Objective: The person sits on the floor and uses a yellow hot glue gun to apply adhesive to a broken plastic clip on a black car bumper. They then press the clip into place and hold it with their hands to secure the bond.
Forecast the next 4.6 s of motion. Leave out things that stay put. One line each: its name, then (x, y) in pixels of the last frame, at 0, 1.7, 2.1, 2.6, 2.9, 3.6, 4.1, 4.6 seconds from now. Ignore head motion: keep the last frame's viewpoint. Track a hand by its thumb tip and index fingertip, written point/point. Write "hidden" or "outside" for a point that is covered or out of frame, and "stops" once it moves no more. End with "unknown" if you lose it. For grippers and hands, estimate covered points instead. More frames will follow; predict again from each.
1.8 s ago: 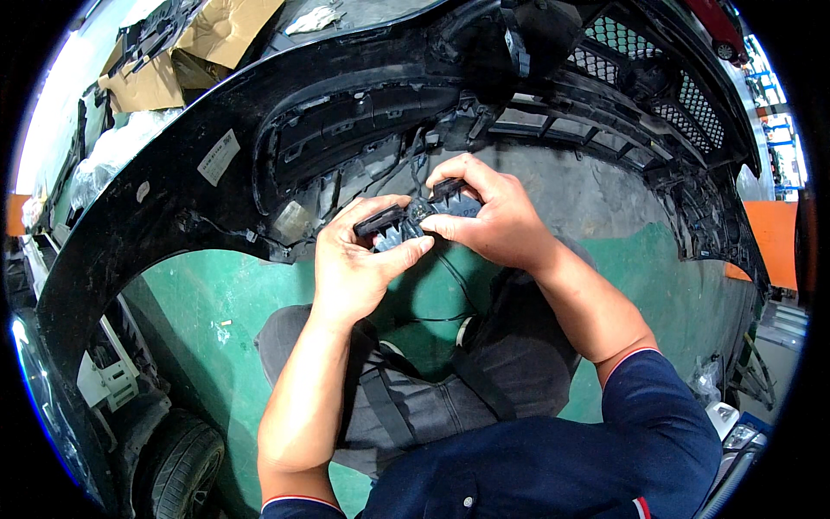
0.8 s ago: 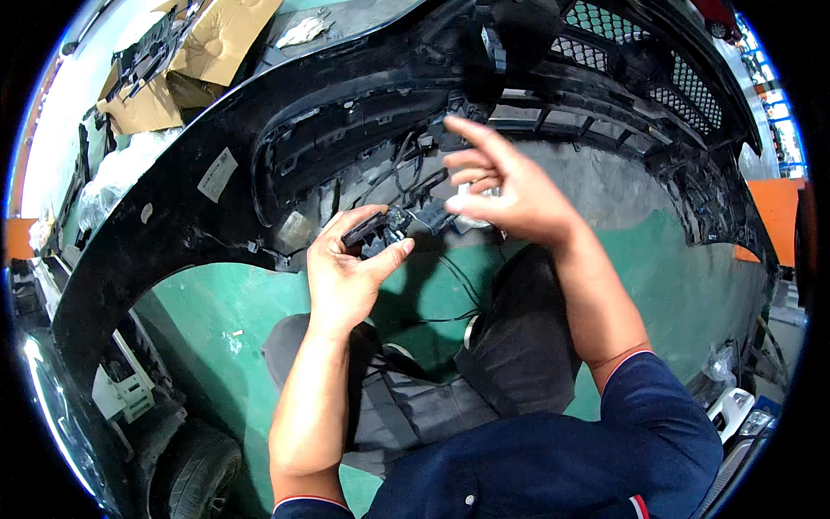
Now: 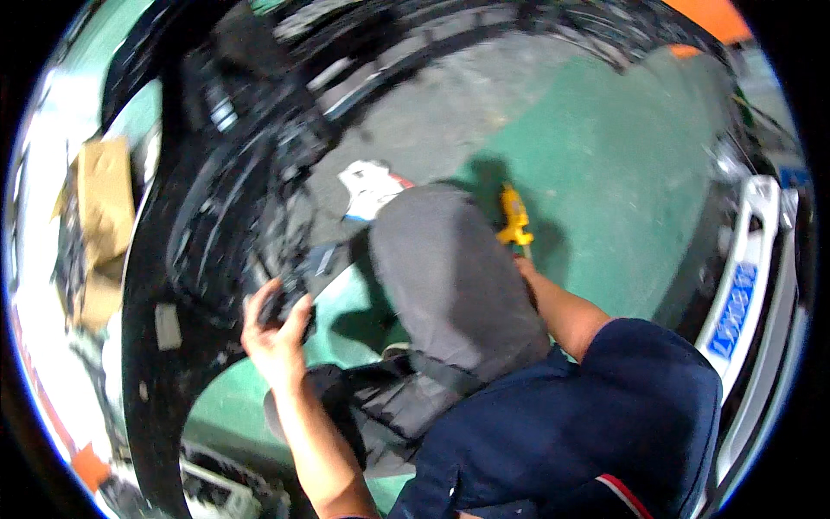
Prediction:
black plastic bumper clip: (293, 293) (319, 270) stops
yellow hot glue gun: (515, 217) (389, 241) (389, 269) (390, 270) (392, 267) (397, 266) (397, 263) (395, 255)
left hand: (304, 301)/(278, 282) (335, 292)/(308, 266) stops
right hand: (496, 265)/(502, 272) (439, 270)/(397, 232) (450, 294)/(395, 262) (454, 294)/(392, 264) (460, 290)/(394, 264) (451, 289)/(401, 261) (455, 289)/(403, 262) (456, 282)/(405, 251)

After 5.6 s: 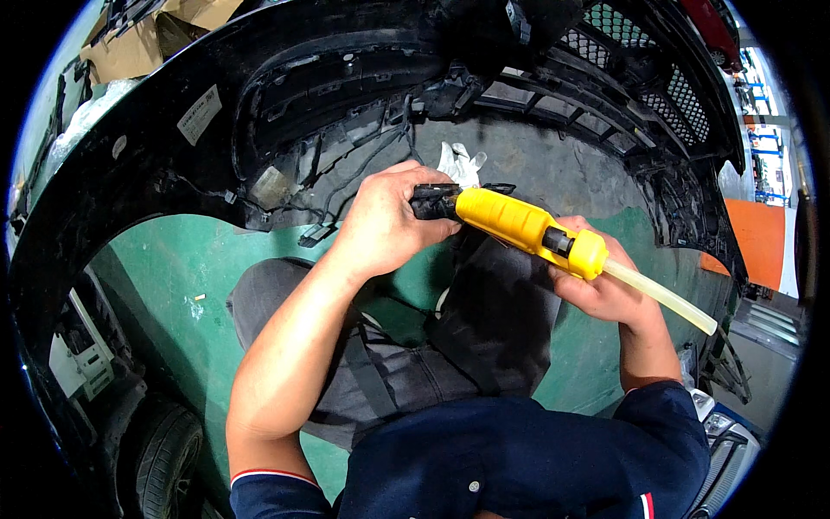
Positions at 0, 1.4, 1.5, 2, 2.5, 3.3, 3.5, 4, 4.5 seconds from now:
yellow hot glue gun: (530, 230) (539, 237) (538, 237) (542, 238) (537, 242) (543, 238) (540, 237) (599, 198) (566, 275)
left hand: (449, 229)/(451, 190) (442, 231)/(437, 186) (441, 230)/(436, 186) (442, 231)/(438, 186) (444, 233)/(439, 188) (445, 233)/(440, 188) (445, 233)/(440, 188) (443, 230)/(437, 190) (439, 231)/(434, 192)
right hand: (558, 281)/(548, 238) (555, 290)/(547, 251) (553, 291)/(546, 255) (553, 293)/(549, 258) (548, 294)/(544, 260) (550, 287)/(546, 252) (549, 289)/(544, 248) (582, 257)/(574, 212) (563, 275)/(558, 274)

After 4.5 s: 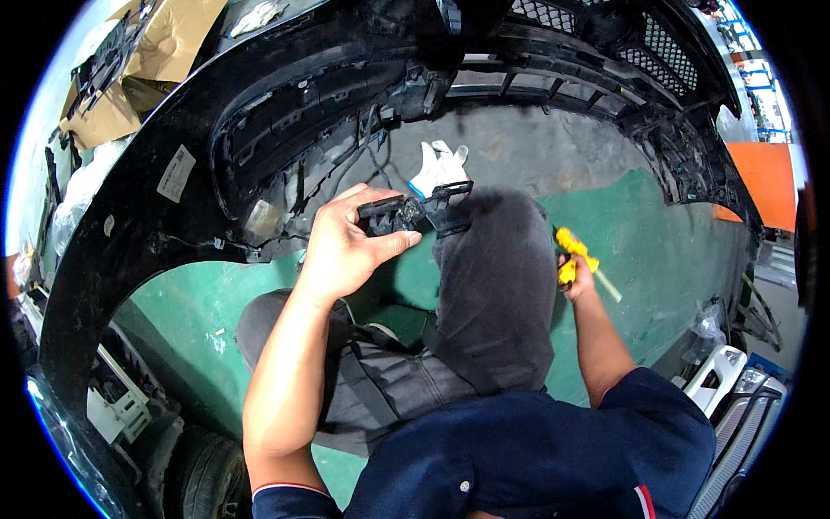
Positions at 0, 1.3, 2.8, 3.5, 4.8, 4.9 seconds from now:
black plastic bumper clip: (412, 213) (414, 215) (392, 204) (372, 154) (306, 169) (312, 165)
yellow hot glue gun: (573, 253) (561, 272) stops
left hand: (413, 243)/(403, 205) (422, 248)/(405, 209) (410, 232)/(389, 192) (388, 186)/(361, 164) (310, 204)/(292, 177) (316, 205)/(297, 175)
right hand: (572, 252)/(566, 252) (428, 226)/(430, 193) (417, 210)/(419, 182) (400, 163)/(395, 137) (322, 182)/(328, 158) (330, 181)/(336, 156)

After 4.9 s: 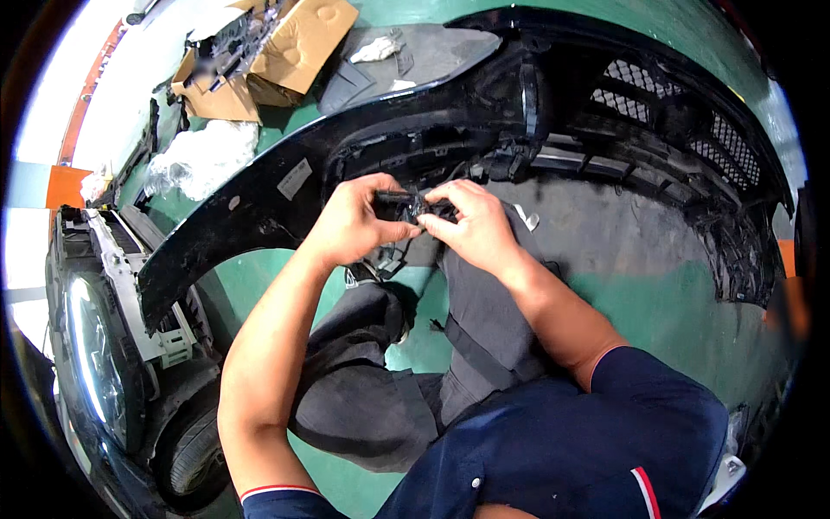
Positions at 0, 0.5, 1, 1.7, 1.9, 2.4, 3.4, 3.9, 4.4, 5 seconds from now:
black plastic bumper clip: (412, 208) (416, 213) (422, 214) (424, 212) (386, 225) (402, 210) (420, 205) stops
left hand: (408, 238)/(400, 211) (415, 239)/(409, 210) (423, 243)/(415, 214) (417, 242)/(406, 215) (398, 246)/(388, 222) (402, 234)/(393, 212) (419, 234)/(405, 203) (425, 231)/(409, 201) (424, 232)/(409, 200) (424, 233)/(412, 191)
right hand: (422, 223)/(432, 205) (429, 224)/(437, 203) (434, 226)/(442, 207) (432, 230)/(439, 211) (413, 235)/(420, 219) (413, 223)/(422, 207) (429, 218)/(435, 203) stops

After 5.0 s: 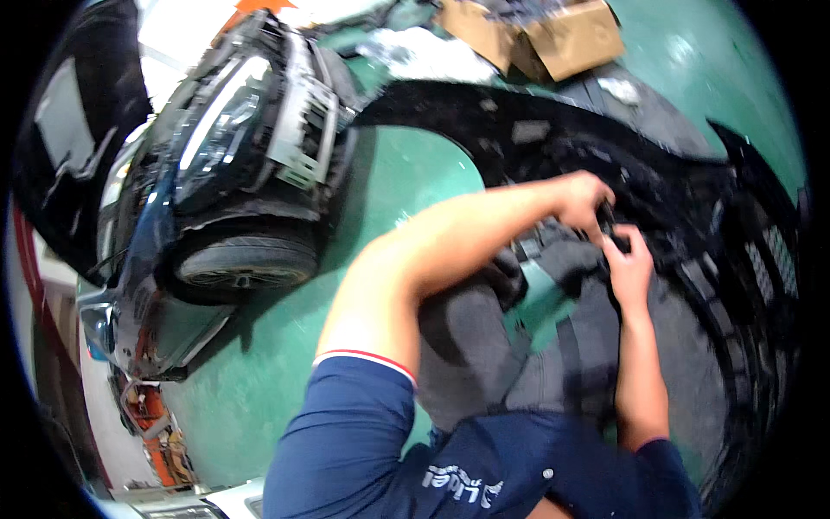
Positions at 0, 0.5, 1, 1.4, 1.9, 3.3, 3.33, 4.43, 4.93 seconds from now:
black plastic bumper clip: (608, 223) (615, 226) (601, 216) (613, 211) (626, 230) (642, 248) stops
left hand: (594, 246)/(603, 211) (601, 244)/(604, 215) (591, 236)/(591, 209) (602, 231)/(602, 207) (617, 252)/(617, 227) (628, 264)/(635, 243) stops
right hand: (607, 239)/(615, 232) (610, 239)/(620, 230) (602, 232)/(611, 223) (613, 227)/(625, 219) (630, 246)/(644, 236) (644, 264)/(658, 257) stops

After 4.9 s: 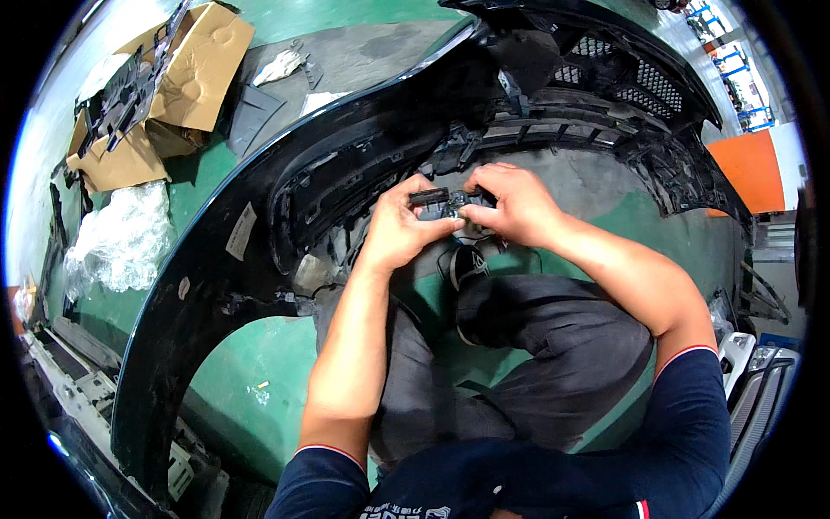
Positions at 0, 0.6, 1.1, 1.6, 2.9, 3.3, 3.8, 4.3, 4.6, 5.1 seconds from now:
black plastic bumper clip: (453, 202) (455, 204) (451, 200) (453, 202) (450, 203) (452, 200) (444, 198) (436, 197) (440, 198) (445, 196)

